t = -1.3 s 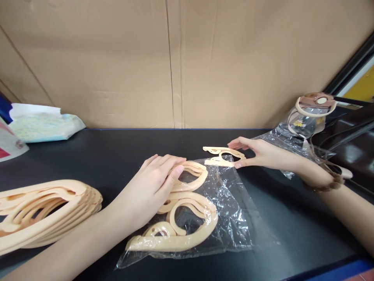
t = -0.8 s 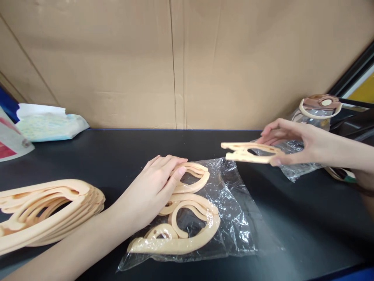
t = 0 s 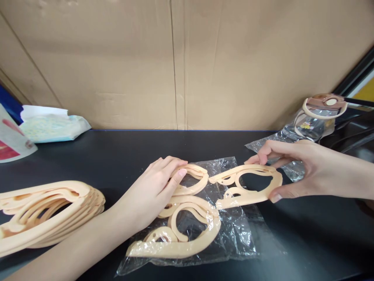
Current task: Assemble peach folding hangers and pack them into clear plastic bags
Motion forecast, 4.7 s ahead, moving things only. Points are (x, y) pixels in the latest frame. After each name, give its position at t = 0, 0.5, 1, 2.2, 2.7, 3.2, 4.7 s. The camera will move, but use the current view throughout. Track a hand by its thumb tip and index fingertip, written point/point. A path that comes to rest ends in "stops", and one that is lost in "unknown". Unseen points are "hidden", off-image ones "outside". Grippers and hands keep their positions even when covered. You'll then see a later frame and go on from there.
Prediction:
peach folding hanger: (247, 186) (229, 184) (202, 195) (180, 211) (206, 211) (211, 211) (214, 208)
clear plastic bag of peach hangers: (193, 215) (192, 216) (192, 217) (191, 209) (202, 209) (207, 215) (210, 217)
left hand: (185, 169)/(192, 169) (185, 170)/(191, 169) (201, 200)/(197, 165) (198, 191)/(190, 169) (172, 159)/(163, 144) (165, 171)/(168, 185) (174, 190)/(182, 193)
right hand: (267, 196)/(262, 172) (248, 200)/(247, 176) (234, 200)/(222, 170) (233, 163)/(225, 153) (225, 160)/(224, 144) (235, 165)/(234, 172) (232, 179)/(229, 177)

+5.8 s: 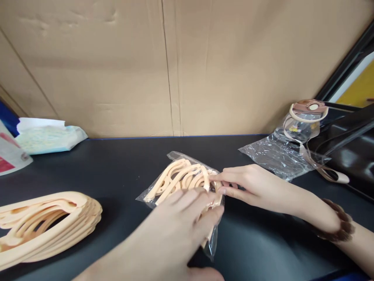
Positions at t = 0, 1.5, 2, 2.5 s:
clear plastic bag of peach hangers: (182, 191) (173, 146) stops
clear plastic bag: (278, 156) (273, 156) (235, 191) (218, 224)
left hand: (219, 258)/(220, 203) (208, 230)/(216, 223) (214, 235)/(218, 210) (189, 202)/(182, 187)
right hand: (220, 190)/(208, 184) (263, 147)/(267, 157) (235, 166)/(230, 169) (238, 199)/(235, 209)

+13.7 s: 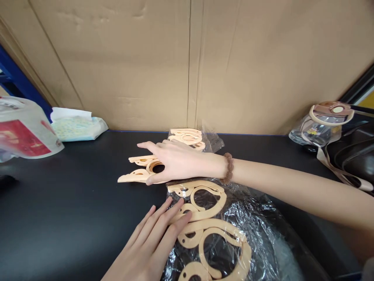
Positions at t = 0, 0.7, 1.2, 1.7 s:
peach folding hanger: (147, 169) (277, 164) (263, 202) (234, 198)
right hand: (145, 183)/(137, 146) (276, 176)/(264, 138) (278, 217)/(253, 177) (256, 215)/(242, 175)

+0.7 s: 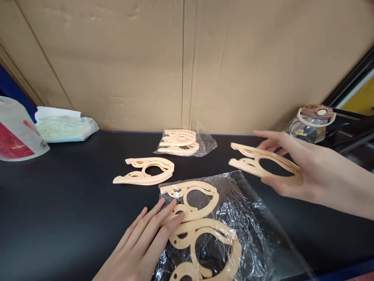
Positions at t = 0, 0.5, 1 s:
peach folding hanger: (266, 164) (253, 201) (227, 198)
right hand: (265, 176)/(254, 139) (267, 215)/(244, 177) (247, 214)/(234, 175)

